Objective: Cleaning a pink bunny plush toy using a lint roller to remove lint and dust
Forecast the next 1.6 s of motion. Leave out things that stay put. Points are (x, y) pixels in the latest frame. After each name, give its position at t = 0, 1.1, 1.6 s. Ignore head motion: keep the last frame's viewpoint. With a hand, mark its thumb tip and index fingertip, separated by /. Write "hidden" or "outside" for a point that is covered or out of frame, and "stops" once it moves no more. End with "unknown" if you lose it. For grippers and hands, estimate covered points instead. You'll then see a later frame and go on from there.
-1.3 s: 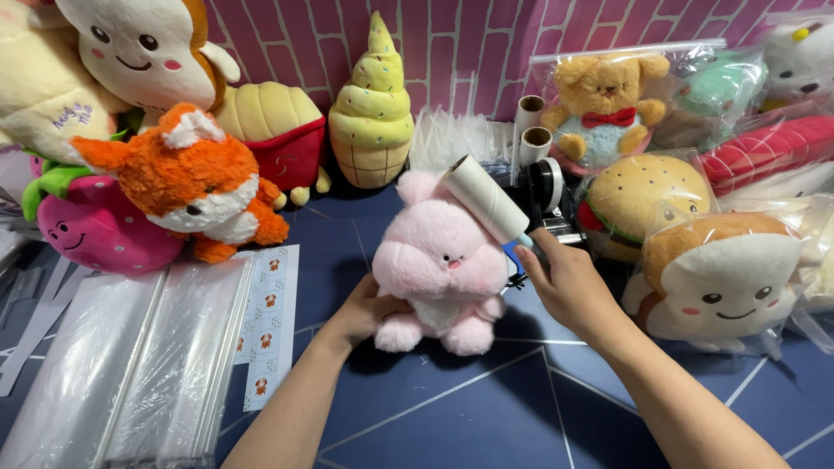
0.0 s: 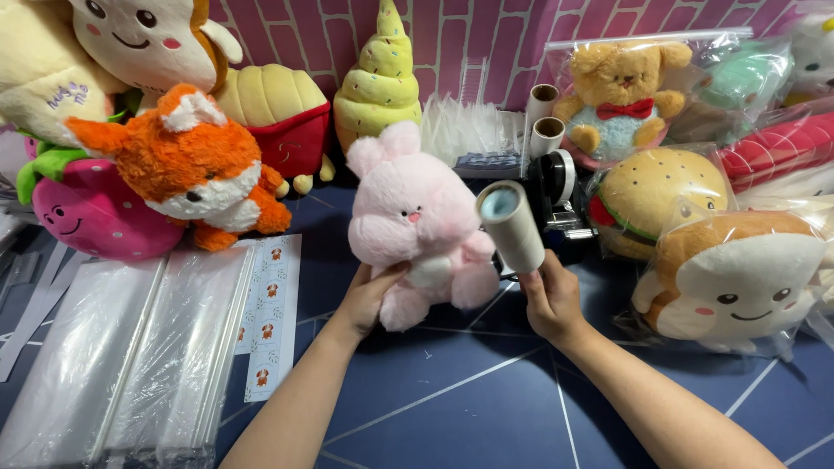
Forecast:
pink bunny plush toy: (417, 228) (440, 264) (435, 246)
white lint roller: (511, 228) (510, 209) (506, 209)
left hand: (416, 264)/(398, 242) (419, 301)/(419, 257) (423, 287)/(417, 249)

